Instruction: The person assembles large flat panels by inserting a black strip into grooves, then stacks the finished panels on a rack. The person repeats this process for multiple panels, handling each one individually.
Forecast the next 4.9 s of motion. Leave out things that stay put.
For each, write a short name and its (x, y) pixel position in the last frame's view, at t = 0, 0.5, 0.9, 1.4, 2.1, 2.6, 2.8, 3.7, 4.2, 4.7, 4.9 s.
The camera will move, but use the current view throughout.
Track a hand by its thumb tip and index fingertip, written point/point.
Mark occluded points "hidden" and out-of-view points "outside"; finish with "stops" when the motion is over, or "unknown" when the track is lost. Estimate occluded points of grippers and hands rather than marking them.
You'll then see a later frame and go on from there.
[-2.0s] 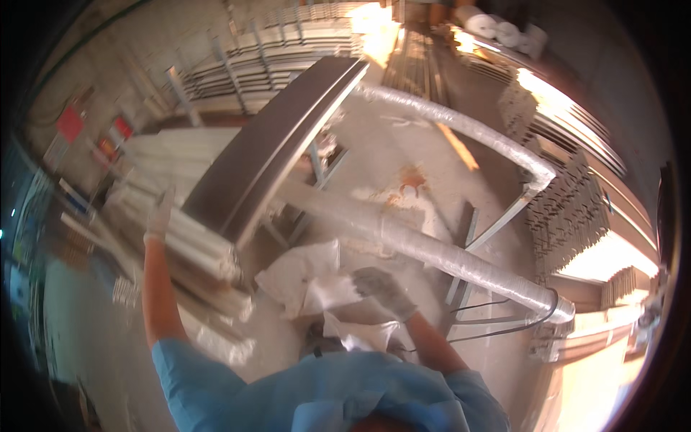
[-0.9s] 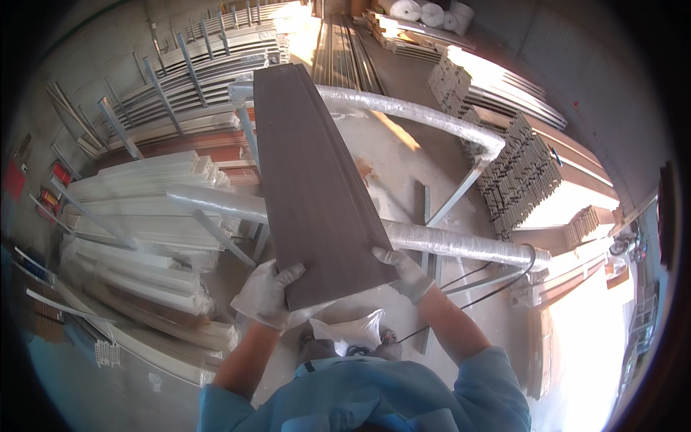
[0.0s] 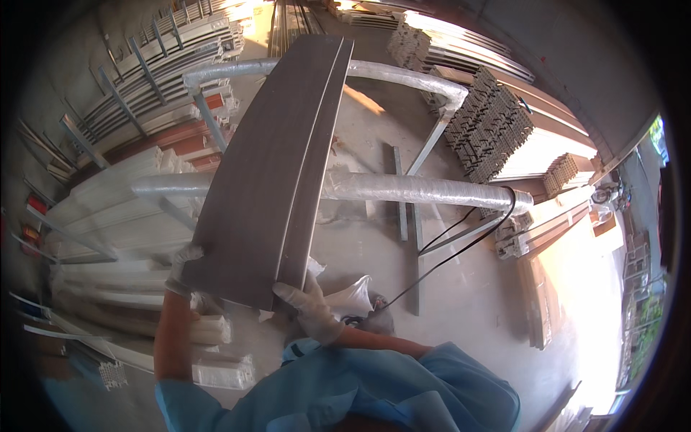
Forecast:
dark brown grooved panel: (275, 167) (372, 158) (370, 166) (385, 177) (408, 166) (406, 170) (404, 168) (382, 151) (350, 172) (339, 157) (333, 178)
left hand: (199, 250)/(215, 237) (379, 235)/(377, 223) (400, 241)/(382, 220) (374, 252)/(370, 222) (416, 226)/(408, 198) (438, 228)/(427, 200) (442, 230)/(430, 197) (478, 273)/(447, 261) (452, 192)/(425, 178) (425, 210)/(399, 200) (420, 224)/(392, 220)
right hand: (278, 284)/(279, 263) (463, 215)/(435, 213) (460, 207)/(441, 214) (451, 245)/(433, 247) (487, 233)/(470, 230) (502, 228)/(491, 211) (503, 232)/(489, 216) (472, 245)/(452, 211) (438, 75)/(443, 74) (467, 172)/(437, 154) (437, 124)/(413, 106)

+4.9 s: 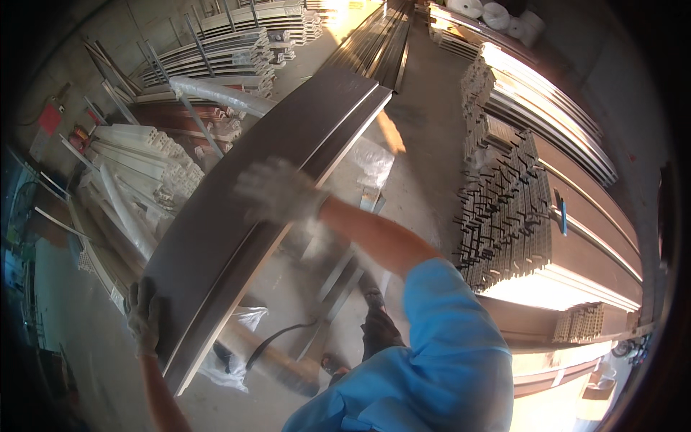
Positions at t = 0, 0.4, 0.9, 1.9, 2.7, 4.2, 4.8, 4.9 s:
dark brown grooved panel: (243, 216) (243, 216) (264, 207) (235, 208) stops
black rubber strip: (268, 342) (268, 342) (268, 342) (268, 342) (310, 283) (372, 149) (339, 144) (339, 146)
left hand: (155, 301)/(141, 282) (158, 304)/(139, 294) (157, 302)/(140, 293) (219, 411)/(212, 411) (195, 377)/(182, 371) (374, 135)/(365, 129) (345, 138)/(343, 133) (340, 138)/(340, 135)
right hand: (251, 218)/(243, 184) (345, 78)/(353, 61) (386, 74)/(393, 69) (324, 236)/(317, 224) (383, 240)/(379, 237) (433, 110)/(406, 116) (383, 91)/(381, 90) (375, 92)/(374, 90)

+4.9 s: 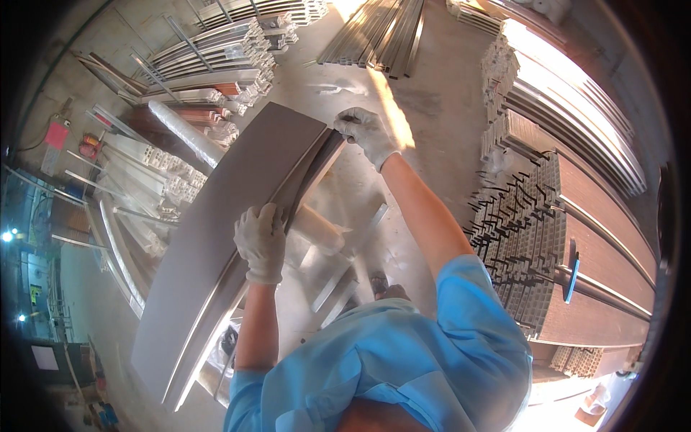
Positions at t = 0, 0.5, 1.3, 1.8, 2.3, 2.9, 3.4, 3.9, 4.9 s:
black rubber strip: (289, 205) (299, 179) (300, 166) (306, 158) (277, 217) (281, 167) (277, 192) (271, 228) (244, 237)
blue utility knife: (572, 278) (572, 278) (572, 278) (572, 278) (572, 278) (572, 278) (570, 272) (457, 214) (408, 199)
left hand: (278, 212)/(276, 210) (295, 194)/(290, 192) (289, 183)/(288, 182) (297, 168)/(294, 159) (321, 139)/(322, 126) (307, 126)/(304, 117) (310, 130)/(307, 117) (434, 236)/(430, 216) (236, 291)/(233, 286)
right hand: (336, 126)/(336, 121) (329, 119)/(332, 117) (332, 117)/(334, 118) (332, 116)/(333, 118) (334, 117)/(335, 120) (480, 156)/(484, 157) (564, 287)/(570, 291) (464, 223)/(470, 178) (408, 183)/(396, 182)

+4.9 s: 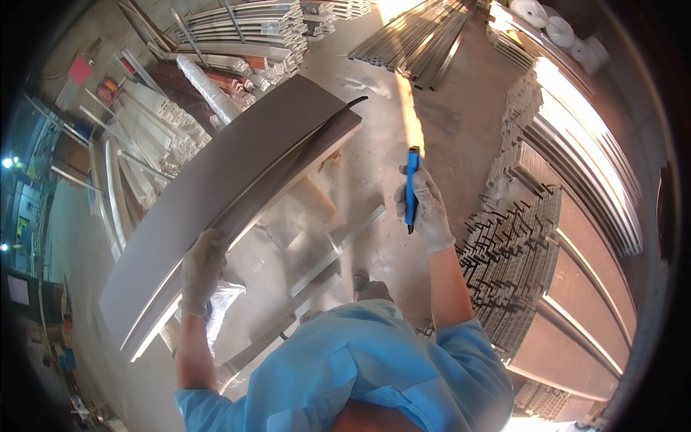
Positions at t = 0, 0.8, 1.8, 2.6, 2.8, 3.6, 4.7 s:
black rubber strip: (243, 194) (238, 204) (235, 217) (236, 218) (240, 220) (173, 284) (146, 314)
blue utility knife: (411, 189) (358, 114) (300, 152) (361, 107) (327, 133) (251, 199) (171, 300)
left hand: (222, 247)/(220, 241) (218, 237)/(208, 237) (225, 236)/(216, 237) (226, 241)/(215, 242) (228, 238)/(220, 236) (160, 313)/(164, 311) (131, 349)/(136, 358)
right hand: (414, 176)/(402, 173) (360, 118)/(371, 112) (310, 157)/(322, 151) (369, 110)/(379, 108) (336, 134)/(351, 130) (261, 191)/(278, 181) (180, 300)/(192, 288)

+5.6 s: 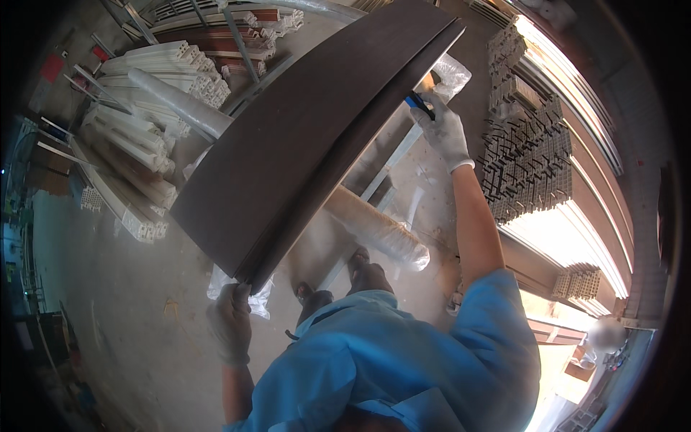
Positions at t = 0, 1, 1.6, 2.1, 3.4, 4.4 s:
black rubber strip: (335, 151) (298, 192) (289, 198) (291, 205) (288, 209) (284, 204)
blue utility knife: (419, 105) (326, 189) (329, 231) (330, 201) (280, 249) (249, 302)
left hand: (244, 286)/(243, 294) (237, 252)/(243, 253) (250, 273)/(243, 268) (245, 276)/(243, 274) (243, 270)/(243, 271) (228, 302)/(237, 278)
right hand: (413, 109)/(420, 98) (321, 204)/(333, 184) (321, 241)/(333, 214) (322, 212)/(334, 189) (281, 263)/(294, 238) (272, 317)/(276, 299)

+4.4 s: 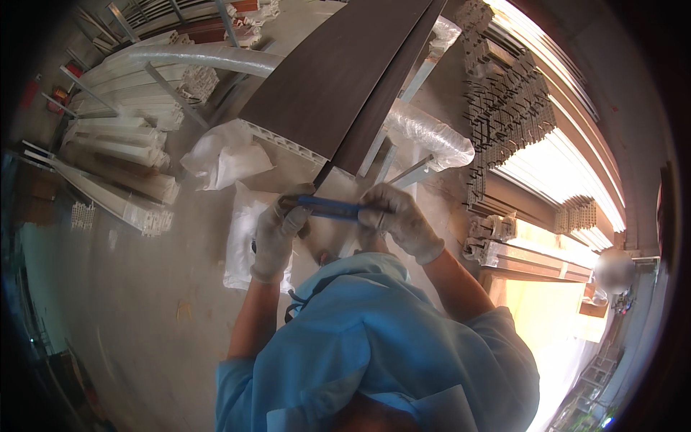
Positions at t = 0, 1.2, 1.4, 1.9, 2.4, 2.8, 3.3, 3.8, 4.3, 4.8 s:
dark brown grooved panel: (340, 78) (340, 78) (340, 78) (340, 78) (340, 78) (340, 78) (343, 55) (358, 51) (356, 81) (319, 46)
black rubber strip: (373, 92) (363, 99) (359, 82) (359, 82) (359, 82) (359, 82) (362, 61) (376, 63) (390, 101) (363, 67)
coil of black rubber strip: hidden hidden (279, 235) (284, 234) (320, 216) (317, 217) (307, 208) (206, 226) (225, 240) (127, 239)
blue utility knife: (333, 207) (348, 219) (388, 240) (425, 201) (506, 144) (545, 152) (523, 79) outside outside outside
left hand: (309, 211)/(310, 190) (305, 225)/(311, 236) (263, 237)/(272, 239) (232, 221)/(236, 222) (219, 160)/(218, 161) (197, 161)/(199, 167) (200, 192)/(182, 200) (223, 199)/(212, 208) (242, 211)/(234, 216) (145, 195)/(144, 209)
right hand: (364, 213)/(361, 197) (357, 235)/(363, 224) (388, 247)/(395, 242) (426, 215)/(430, 211) (500, 155)/(497, 150) (536, 149)/(533, 152) (513, 79)/(511, 81) outside outside outside

